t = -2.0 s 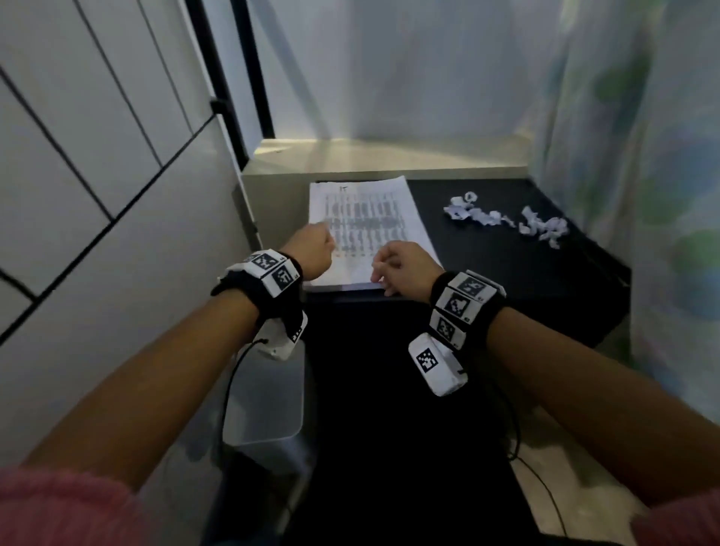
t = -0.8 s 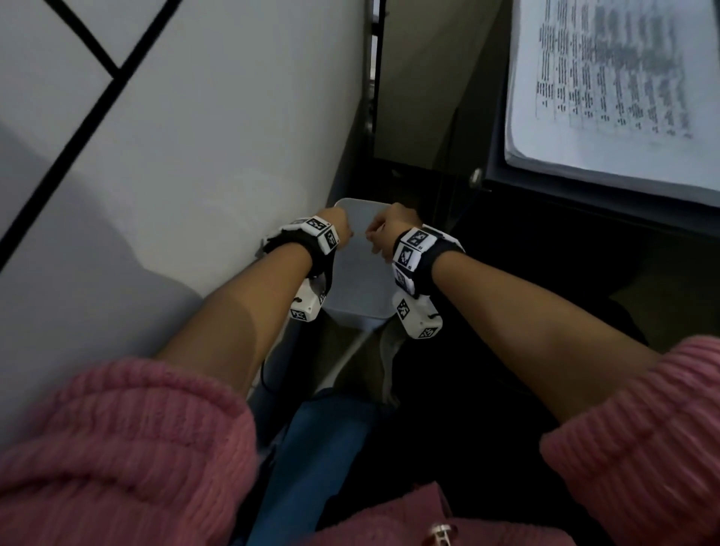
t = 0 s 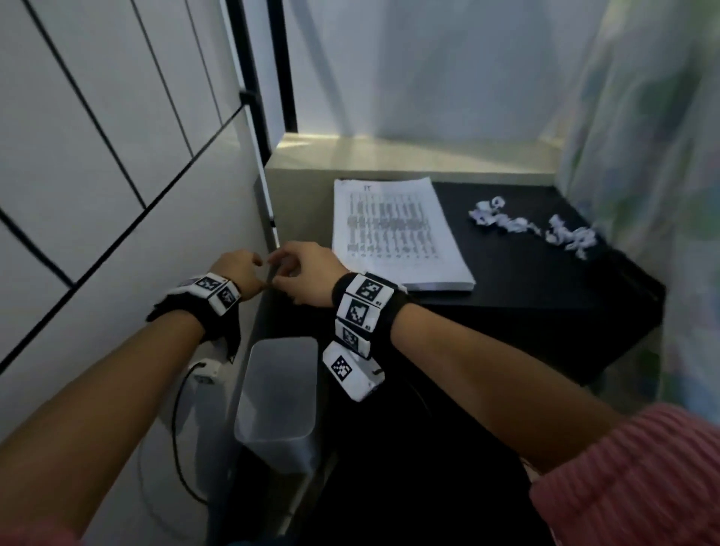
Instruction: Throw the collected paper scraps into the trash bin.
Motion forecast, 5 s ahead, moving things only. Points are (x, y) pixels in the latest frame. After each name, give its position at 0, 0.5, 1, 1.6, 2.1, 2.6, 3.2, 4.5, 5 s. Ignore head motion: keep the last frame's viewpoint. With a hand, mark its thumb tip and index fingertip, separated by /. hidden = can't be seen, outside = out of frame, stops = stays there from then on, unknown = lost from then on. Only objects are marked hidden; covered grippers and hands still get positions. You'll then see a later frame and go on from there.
bunch of crumpled white paper scraps: (499, 217) (499, 217) (499, 217) (519, 235) (541, 245) (533, 249) (523, 253) hidden (304, 401)
bunch of crumpled white paper scraps: (570, 236) (570, 236) (543, 234) (540, 244) hidden hidden hidden hidden hidden
left hand: (267, 283)/(261, 265) (441, 196)/(445, 184) (496, 225)/(490, 193) (505, 243)/(513, 209) (550, 266)/(564, 222) (553, 241)/(539, 233) (549, 230)/(539, 225) unknown
right hand: (271, 281)/(269, 265) (520, 242)/(514, 226) (548, 225)/(565, 211) (561, 229)/(566, 237) (565, 233)/(561, 230) (559, 236)/(567, 238) (562, 236)/(560, 236) unknown

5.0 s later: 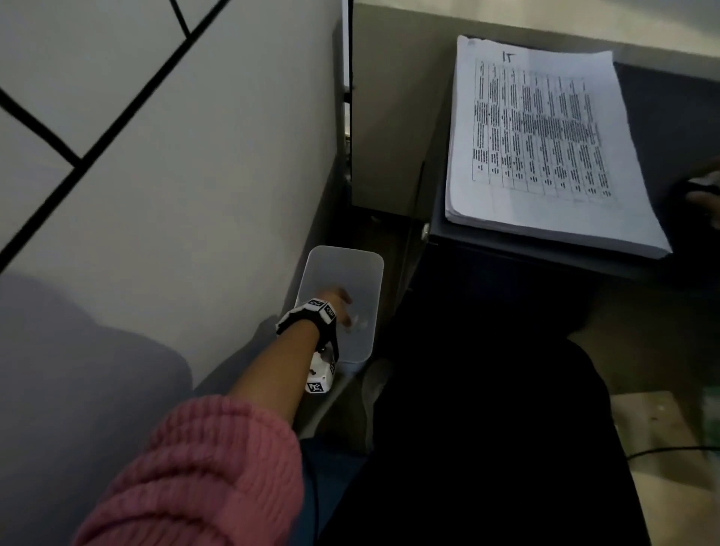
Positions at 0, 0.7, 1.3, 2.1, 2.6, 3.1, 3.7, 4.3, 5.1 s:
bunch of crumpled white paper scraps: hidden outside outside outside outside (709, 174) outside (365, 222) (348, 341)
small white paper scrap: hidden (663, 223) (646, 228) hidden hidden hidden hidden hidden hidden
small white paper scrap: hidden (719, 176) (719, 176) outside hidden hidden hidden hidden hidden

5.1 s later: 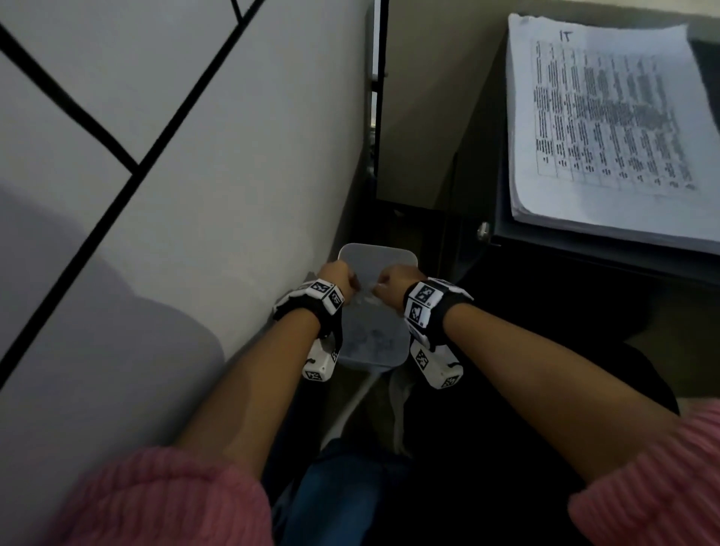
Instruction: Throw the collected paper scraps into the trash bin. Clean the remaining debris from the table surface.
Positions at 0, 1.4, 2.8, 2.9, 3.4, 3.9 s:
left hand: (354, 286)/(356, 283) (602, 367)/(633, 388) outside outside (400, 255)/(389, 276) (362, 305)/(351, 297)
right hand: (371, 285)/(380, 290) outside outside outside (427, 280)/(413, 275) (467, 300)/(447, 277)

